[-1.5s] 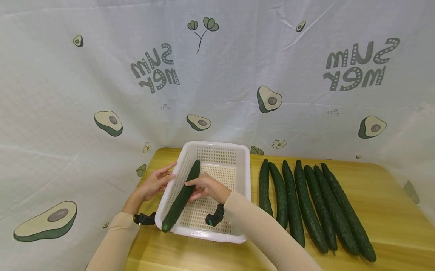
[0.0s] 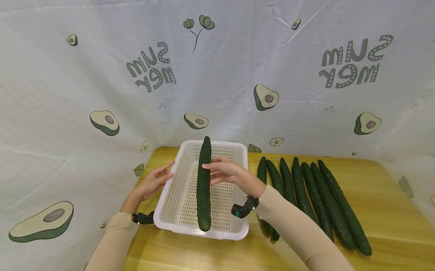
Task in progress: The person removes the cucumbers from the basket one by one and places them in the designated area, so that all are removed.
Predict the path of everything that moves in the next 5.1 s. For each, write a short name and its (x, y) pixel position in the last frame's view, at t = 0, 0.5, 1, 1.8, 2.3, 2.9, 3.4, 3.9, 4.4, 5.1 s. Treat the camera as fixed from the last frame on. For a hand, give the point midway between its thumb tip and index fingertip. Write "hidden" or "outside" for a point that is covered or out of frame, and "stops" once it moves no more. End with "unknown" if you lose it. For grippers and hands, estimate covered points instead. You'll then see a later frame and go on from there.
long dark green cucumber: (203, 183) (218, 179) (237, 174) (264, 176) (278, 178) (298, 183) (320, 190) (341, 196) (359, 205) (361, 209)
right hand: (211, 167) (229, 160) (249, 155) (277, 155) (291, 158) (311, 163) (333, 168) (356, 175) (370, 182) unknown

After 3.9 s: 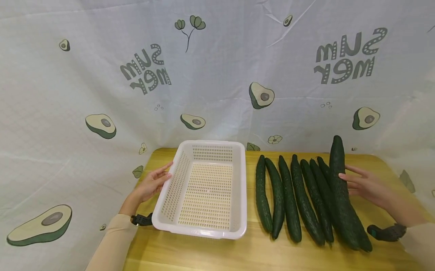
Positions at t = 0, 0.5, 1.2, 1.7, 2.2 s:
long dark green cucumber: (340, 193) (358, 201) (361, 205) (363, 208) hidden
right hand: (355, 171) (369, 178) unknown

